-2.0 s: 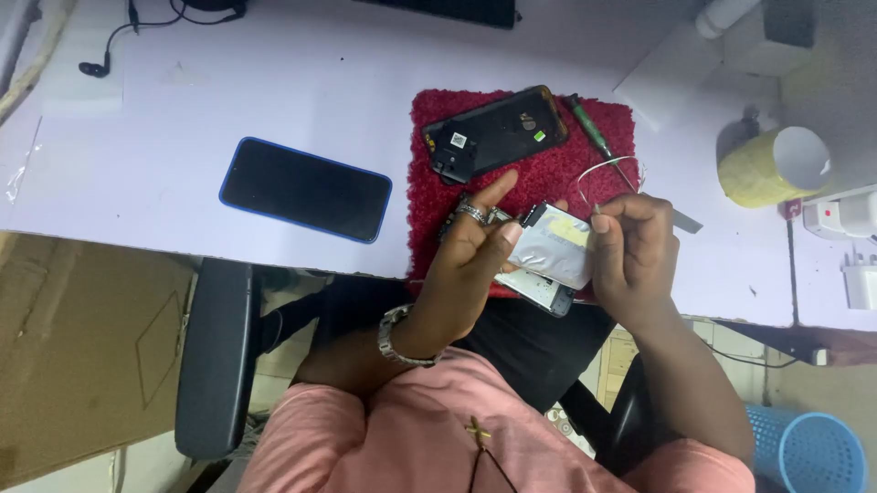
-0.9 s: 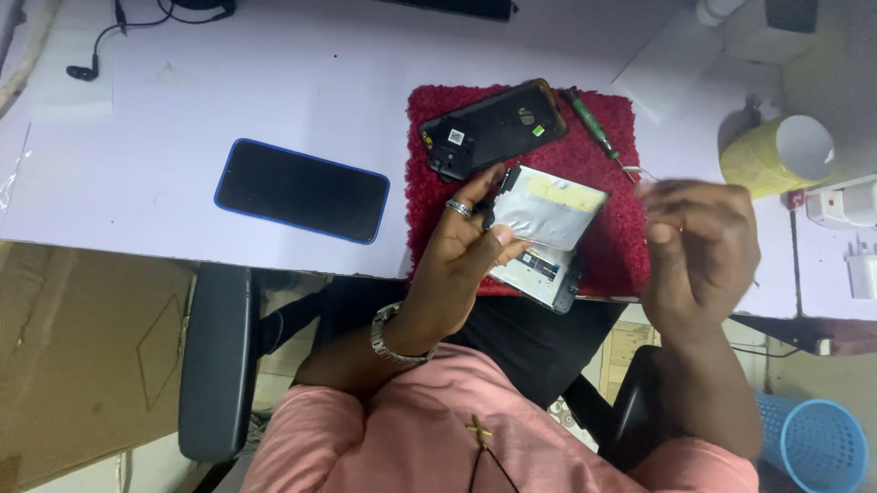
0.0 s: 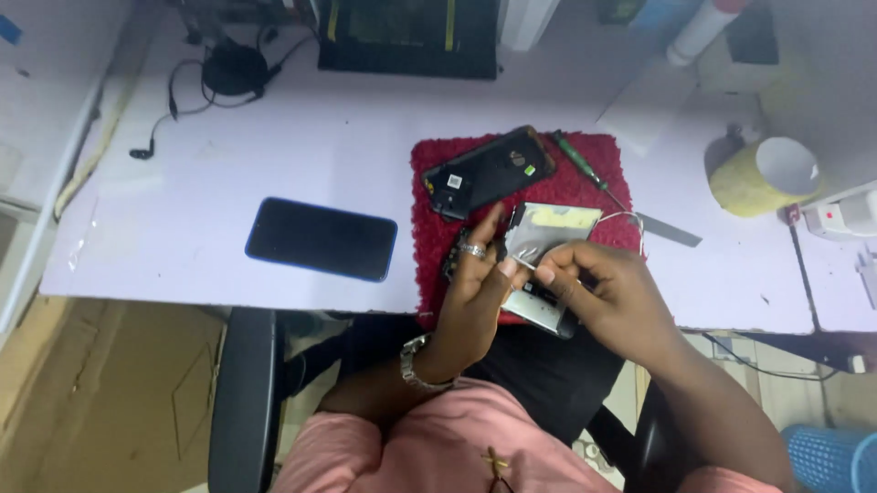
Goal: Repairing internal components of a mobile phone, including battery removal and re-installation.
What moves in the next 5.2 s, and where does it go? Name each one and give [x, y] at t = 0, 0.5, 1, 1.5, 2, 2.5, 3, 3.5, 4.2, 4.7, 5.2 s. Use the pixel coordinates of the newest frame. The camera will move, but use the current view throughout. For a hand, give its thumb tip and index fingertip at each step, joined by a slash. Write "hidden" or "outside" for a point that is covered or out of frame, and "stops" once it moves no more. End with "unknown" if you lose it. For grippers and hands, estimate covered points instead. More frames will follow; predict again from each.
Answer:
silver phone battery: [551, 230] [552, 226] [555, 233] [555, 243] [541, 243] [528, 241] [526, 237] [492, 240] [503, 248] [521, 272] [509, 300]
thin white adhesive tape strip: [628, 215] [626, 212] [626, 210] [624, 206] [617, 208] [617, 225] [620, 233] [616, 239] [623, 246] [618, 248] [627, 252]
left hand: [504, 259]/[493, 204] [509, 262]/[499, 205] [512, 270]/[501, 211] [512, 279]/[493, 218] [497, 274]/[479, 217] [482, 266]/[466, 210] [520, 271]/[486, 209] [516, 263]/[484, 211] [538, 270]/[527, 234] [544, 281]/[532, 243] [541, 309]/[509, 248]
right hand: [534, 267]/[538, 272] [530, 262]/[535, 269] [532, 268]/[540, 275] [530, 272]/[540, 278] [536, 269]/[552, 271] [546, 269]/[574, 272] [554, 270]/[564, 284] [550, 277]/[549, 260] [551, 265]/[556, 265] [554, 270]/[563, 274] [606, 220]/[608, 216]

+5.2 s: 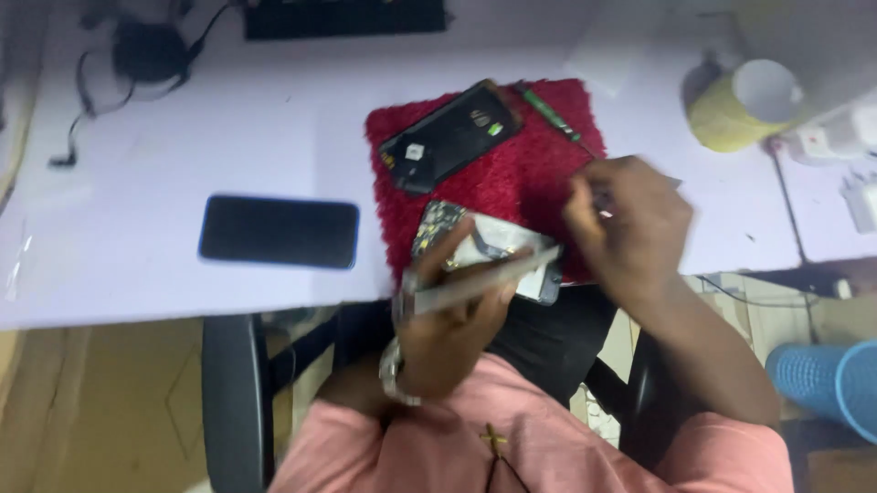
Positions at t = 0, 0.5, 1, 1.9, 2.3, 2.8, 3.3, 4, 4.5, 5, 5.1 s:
silver phone battery: [482, 279] [466, 209] [432, 210] [476, 336] [496, 323] [492, 323] [484, 316] [480, 307] [485, 302] [466, 225] [470, 221]
thin white adhesive tape strip: [604, 211] [577, 216] [575, 217] [548, 277] [548, 289] [552, 288] [553, 289] [558, 251] [546, 288] [503, 215] [504, 200]
left hand: [518, 284]/[476, 223] [491, 238]/[491, 193] [445, 236]/[392, 182] [495, 237]/[519, 204] [538, 256]/[518, 181] [536, 256]/[502, 159] [524, 250]/[503, 164] [499, 232]/[460, 161] [503, 231]/[460, 162] [417, 201]/[408, 163] [410, 202]/[407, 163]
right hand: [580, 179]/[581, 175] [534, 240]/[556, 202] [547, 221]/[547, 209] [547, 248]/[537, 231] [549, 250]/[553, 233] [545, 248]/[567, 208] [541, 258]/[556, 203] [643, 156]/[645, 127] [520, 251]/[519, 238] [513, 265]/[517, 253] [509, 257]/[514, 244]

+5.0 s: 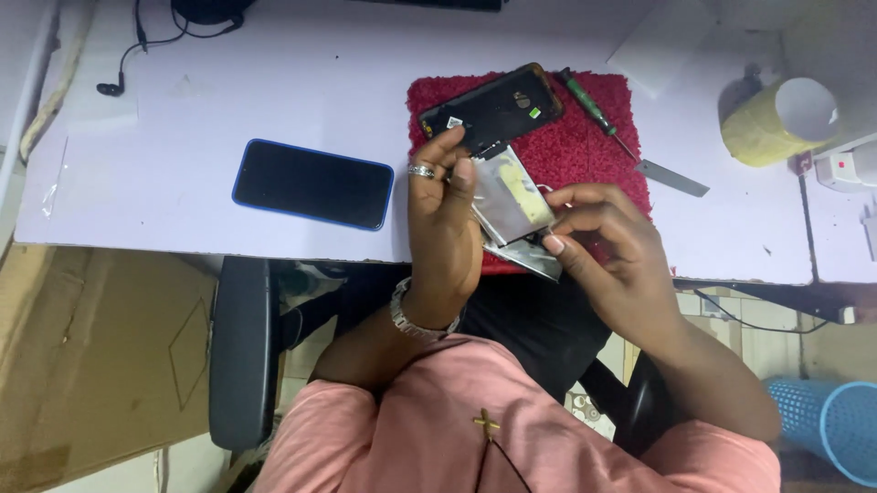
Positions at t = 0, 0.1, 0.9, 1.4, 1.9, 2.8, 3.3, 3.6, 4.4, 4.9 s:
silver phone battery: [508, 194] [512, 191] [550, 198] [557, 195] [558, 195] [556, 201] [555, 205] [541, 196] [532, 201] [536, 212]
thin white adhesive tape strip: [545, 189] [548, 174] [599, 175] [598, 168] [601, 169] [599, 166] [618, 163] [640, 163] [641, 165] [678, 176]
left hand: [466, 163]/[458, 128] [460, 163]/[458, 128] [524, 206]/[504, 143] [526, 215]/[512, 161] [526, 218]/[512, 162] [523, 220]/[504, 178] [521, 228]/[498, 191] [504, 225]/[474, 194] [524, 208]/[483, 137] [537, 226]/[501, 140]
right hand: [548, 239]/[554, 228] [546, 230]/[551, 219] [575, 226]/[570, 221] [560, 222]/[551, 222] [556, 220]/[551, 223] [545, 223]/[546, 224] [546, 221]/[552, 222] [558, 201]/[568, 207] [557, 222]/[573, 226] [556, 220]/[590, 204]

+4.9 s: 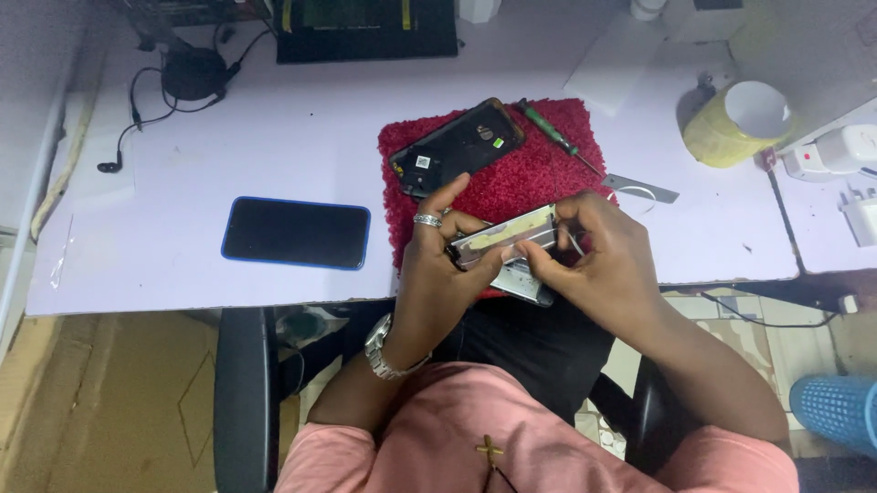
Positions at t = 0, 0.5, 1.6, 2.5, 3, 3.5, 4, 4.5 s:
silver phone battery: [504, 238] [511, 246] [513, 243] [496, 257] [497, 260] [498, 258] [519, 215] [489, 270]
thin white adhesive tape strip: [633, 190] [617, 188] [574, 160] [524, 190] [531, 195] [533, 201] [579, 275] [546, 227]
left hand: [506, 252]/[461, 176] [507, 261]/[517, 212] [504, 253]/[512, 219] [509, 266]/[499, 186] [512, 268]/[501, 186] [515, 268]/[497, 187] [487, 253]/[441, 189] [488, 242]/[467, 174]
right hand: [526, 244]/[555, 226] [518, 251]/[538, 237] [527, 241]/[537, 239] [527, 260]/[535, 231] [532, 261]/[535, 232] [533, 261]/[535, 234] [566, 201]/[579, 187] [592, 219]/[582, 217]

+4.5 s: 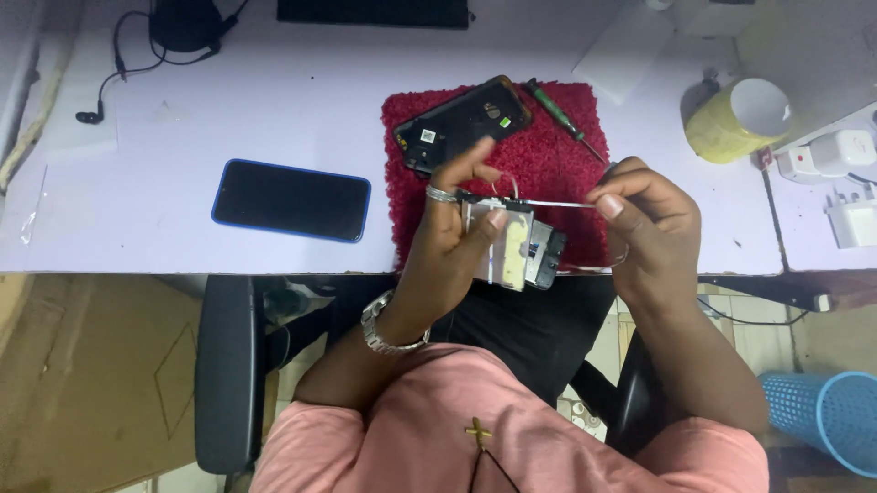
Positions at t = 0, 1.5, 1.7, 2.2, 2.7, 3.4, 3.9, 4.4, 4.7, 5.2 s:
silver phone battery: [499, 245] [494, 296] [498, 307] [473, 319] [488, 300] [450, 281] [466, 283] [484, 289] [483, 268] [494, 226]
thin white adhesive tape strip: [559, 204] [534, 180] [540, 195] [551, 249] [548, 286] [573, 186] [607, 169] [588, 177] [593, 171] [608, 165]
left hand: [500, 216]/[483, 145] [522, 239]/[521, 212] [533, 257]/[533, 200] [538, 262]/[536, 206] [533, 237]/[522, 161] [479, 209]/[453, 134] [502, 208]/[482, 136] [524, 216]/[512, 151] [491, 191]/[476, 128] [444, 160]/[450, 135]
right hand: [605, 199]/[594, 197] [563, 213]/[551, 218] [565, 218]/[553, 211] [568, 236]/[554, 239] [552, 231]/[547, 234] [599, 178]/[601, 175] [534, 262]/[535, 217] [531, 226]/[541, 217] [546, 218]/[553, 216] [521, 239]/[524, 232]

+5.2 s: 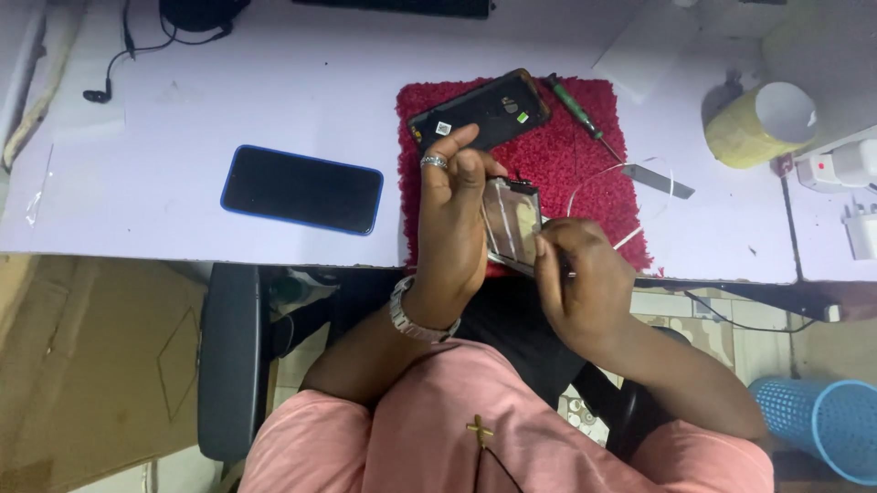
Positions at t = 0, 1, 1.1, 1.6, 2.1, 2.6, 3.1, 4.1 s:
silver phone battery: [513, 225] [544, 215] [546, 214] [551, 216] [549, 213] [545, 220] [544, 218] [521, 212]
thin white adhesive tape strip: [633, 167] [616, 174] [625, 171] [618, 169] [614, 167] [612, 161] [614, 163] [619, 155]
left hand: [466, 156]/[470, 130] [536, 220]/[535, 159] [535, 223]/[533, 161] [528, 225]/[523, 167] [521, 216]/[519, 168] [528, 227]/[494, 169] [516, 225]/[484, 169] [479, 189]/[453, 144]
right hand: [538, 240]/[542, 233] [556, 230]/[566, 218] [557, 226]/[565, 219] [565, 220]/[571, 222] [554, 225]/[561, 225] [552, 228]/[562, 224] [566, 217]/[580, 217] [582, 212]/[577, 212]

